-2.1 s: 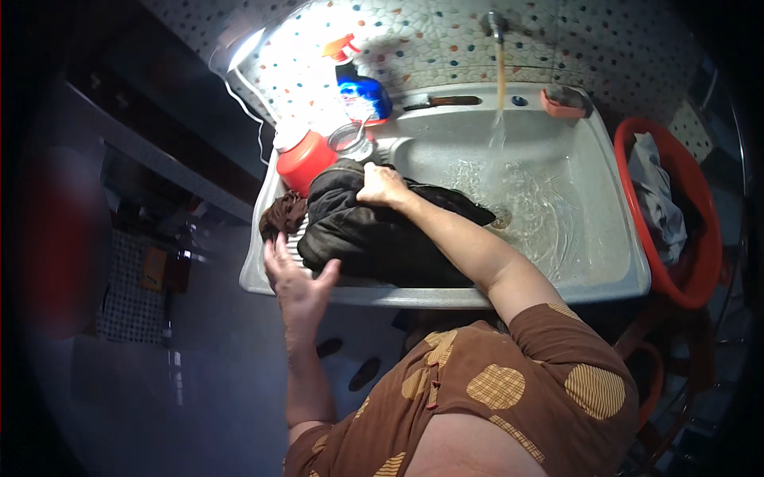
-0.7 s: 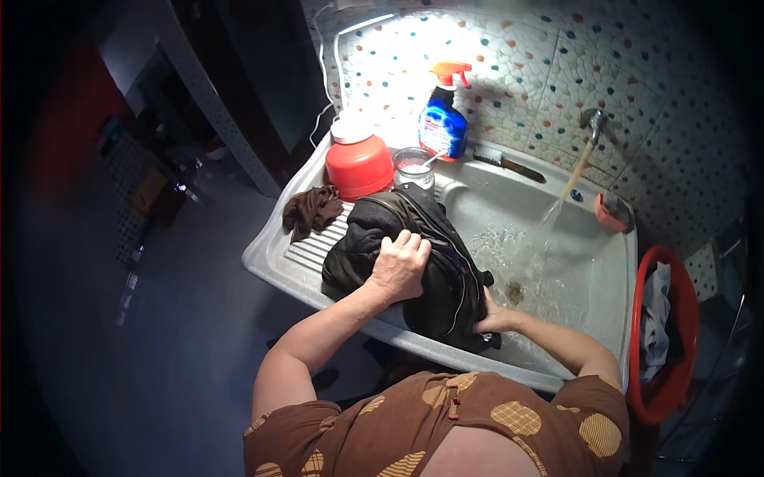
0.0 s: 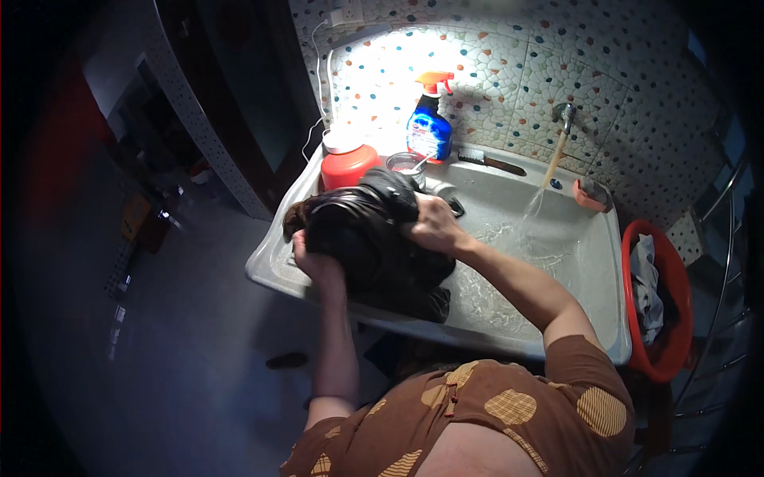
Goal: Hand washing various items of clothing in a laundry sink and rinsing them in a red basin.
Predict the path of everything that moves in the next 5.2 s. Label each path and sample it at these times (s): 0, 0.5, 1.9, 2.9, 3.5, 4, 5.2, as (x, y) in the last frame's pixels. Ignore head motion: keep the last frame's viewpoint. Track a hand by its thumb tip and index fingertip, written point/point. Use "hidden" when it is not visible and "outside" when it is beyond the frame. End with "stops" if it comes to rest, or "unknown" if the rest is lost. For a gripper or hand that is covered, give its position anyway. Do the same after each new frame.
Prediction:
black jacket: (370, 242) (361, 250) (370, 245) (365, 235) (358, 229) (363, 231) (368, 236)
left hand: (316, 230)/(317, 224) (291, 256)/(284, 249) (385, 256)/(354, 204) (343, 222)/(336, 209) (357, 223)/(343, 210) (353, 221)/(343, 214) (305, 214)/(296, 209)
right hand: (404, 225)/(402, 207) (353, 225)/(348, 212) (421, 168)/(417, 163) (402, 253)/(406, 239) (400, 240)/(405, 230) (422, 260)/(429, 210) (477, 300)/(473, 273)

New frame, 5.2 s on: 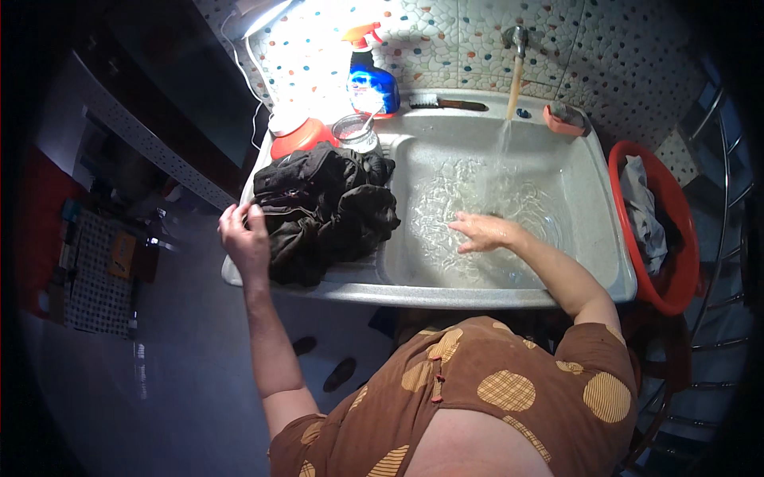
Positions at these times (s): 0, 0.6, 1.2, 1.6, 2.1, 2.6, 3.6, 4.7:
black jacket: (322, 212) (319, 214) (317, 221) (313, 221) (310, 224) (315, 222) (333, 207) (340, 210)
small dark brown cloth: hidden hidden (254, 218) (267, 207) (249, 207) (219, 230) (248, 258) (248, 258)
left hand: (253, 210)/(245, 206) (259, 200)/(272, 189) (277, 191)/(297, 194) (266, 197)/(259, 185) (256, 204)/(247, 199) (217, 217)/(214, 216) (342, 253)/(305, 207) (347, 258)/(318, 203)
right hand: (457, 251)/(448, 222) (335, 241)/(332, 171) (361, 240)/(366, 182) (360, 233)/(364, 177) (358, 237)/(360, 181) (357, 237)/(362, 181) (378, 157)/(370, 142) (322, 197)/(333, 192)

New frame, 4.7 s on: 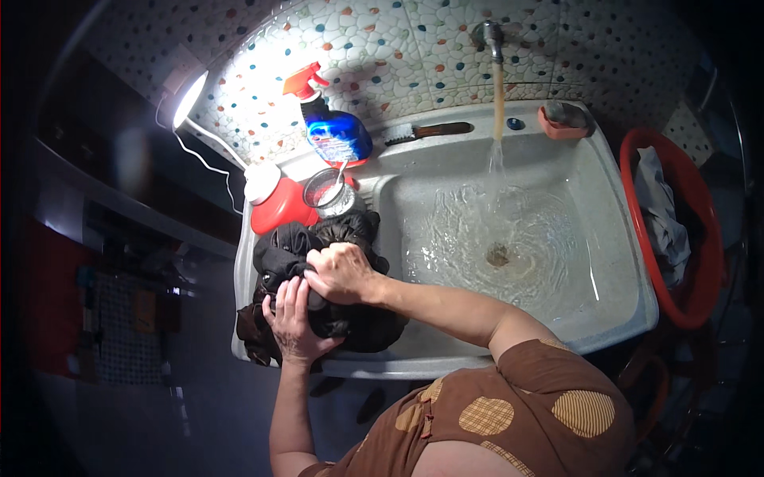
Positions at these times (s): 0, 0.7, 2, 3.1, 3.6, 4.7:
black jacket: (328, 284) (328, 281) (333, 273) (319, 265) (315, 271) (316, 279)
left hand: (345, 330)/(304, 283) (333, 316)/(298, 284) (326, 304)/(289, 271) (301, 319)/(259, 298) (299, 322)/(285, 303) (417, 286)/(394, 264)
right hand: (307, 274)/(318, 265) (346, 225)/(354, 212) (341, 249)/(349, 228) (338, 331)/(366, 270) (353, 320)/(353, 279) (507, 273)/(505, 255)

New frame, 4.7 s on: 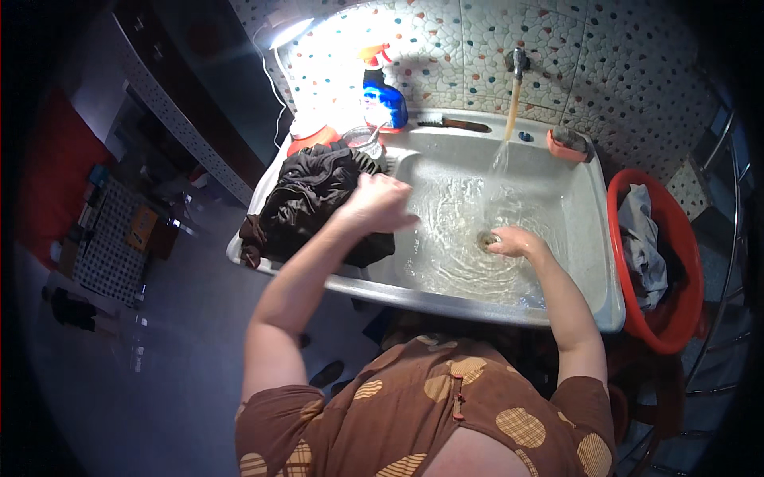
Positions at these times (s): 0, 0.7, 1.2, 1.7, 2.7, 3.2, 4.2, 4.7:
light grey garment: (642, 244) (642, 244) (642, 244) (642, 244) (621, 244) (665, 211) (443, 242) (439, 250)
black garment with blue patch: hidden (672, 260) (672, 260) (672, 260) (657, 263) (626, 256) (513, 235) (513, 235)
olive-beige cloth: hidden hidden hidden hidden hidden hidden (671, 272) (656, 279)
left hand: (412, 220)/(399, 201) (449, 234)/(435, 235) (447, 242)/(434, 241) (441, 233)/(429, 234) (420, 235)/(414, 238) (441, 226)/(436, 230) (459, 224)/(436, 190) (459, 276)/(439, 242)
right hand: (490, 252)/(493, 241) (541, 257)/(546, 254) (512, 251)/(516, 239) (653, 246)/(680, 253) (630, 243)/(631, 242) (683, 191)/(691, 194) (645, 224)/(643, 228) (650, 298)/(658, 273)

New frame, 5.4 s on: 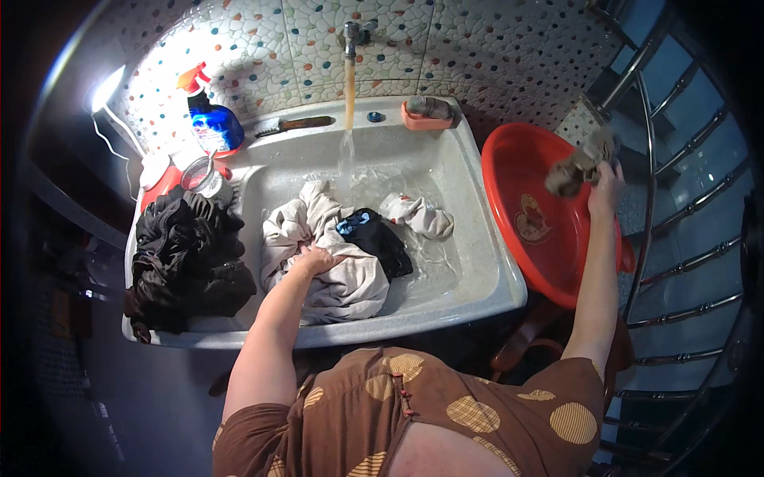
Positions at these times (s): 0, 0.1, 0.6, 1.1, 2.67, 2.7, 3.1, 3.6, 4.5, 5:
light grey garment: (322, 256) (317, 256) (319, 258) (328, 265) (314, 229) (317, 227) (315, 218) (328, 254) (325, 261) (324, 268)
small white cloth: (419, 216) (419, 216) (401, 210) (411, 171) (411, 171) (411, 171) (411, 171) (423, 197) hidden hidden
olive-beige cloth: (581, 165) (558, 132) (378, 229) (354, 204) (383, 191) (383, 191) (383, 191) (377, 201) (370, 238) (384, 257)
left hand: (335, 263)/(315, 251) (332, 260)/(326, 250) (312, 214)/(297, 198) (327, 237)/(309, 218) (316, 245)/(299, 217) (316, 244)/(300, 217) (308, 224)/(305, 211) (309, 282)/(305, 273) (314, 305)/(303, 290) (310, 261)/(299, 248)
right hand: (592, 158)/(592, 145) (579, 152)/(579, 131) (385, 226)/(400, 192) (344, 236)/(364, 202) (322, 212)/(328, 194) (323, 208)/(330, 192) (322, 230)/(331, 206) (376, 210)/(390, 192) (368, 249)/(367, 237) (515, 233)/(525, 221)

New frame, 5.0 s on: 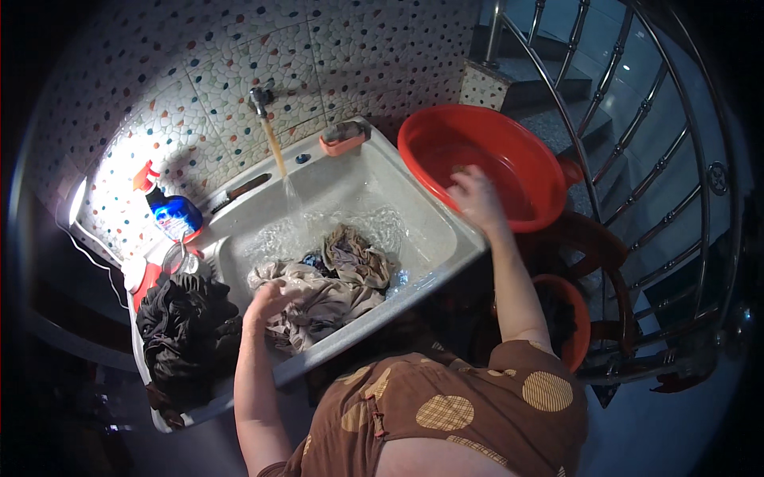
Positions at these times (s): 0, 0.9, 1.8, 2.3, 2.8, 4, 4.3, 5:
red plastic basin: (482, 167) (483, 167) (471, 143) (387, 202) (347, 211) (413, 217) (425, 188) (404, 199)
left hand: (298, 295)/(286, 290) (284, 273)/(284, 277) (303, 224)/(339, 225) (256, 268)/(269, 270) (222, 269)/(233, 272) (277, 299)/(284, 286) (312, 266)/(310, 237) (284, 281)/(282, 251)
right hand: (451, 193)/(456, 181) (547, 200)/(546, 197) (628, 125)/(610, 116) (485, 47)/(485, 63) (451, 94)/(442, 104) (576, 129)/(552, 124) (601, 190)/(578, 177) (564, 180)/(542, 175)

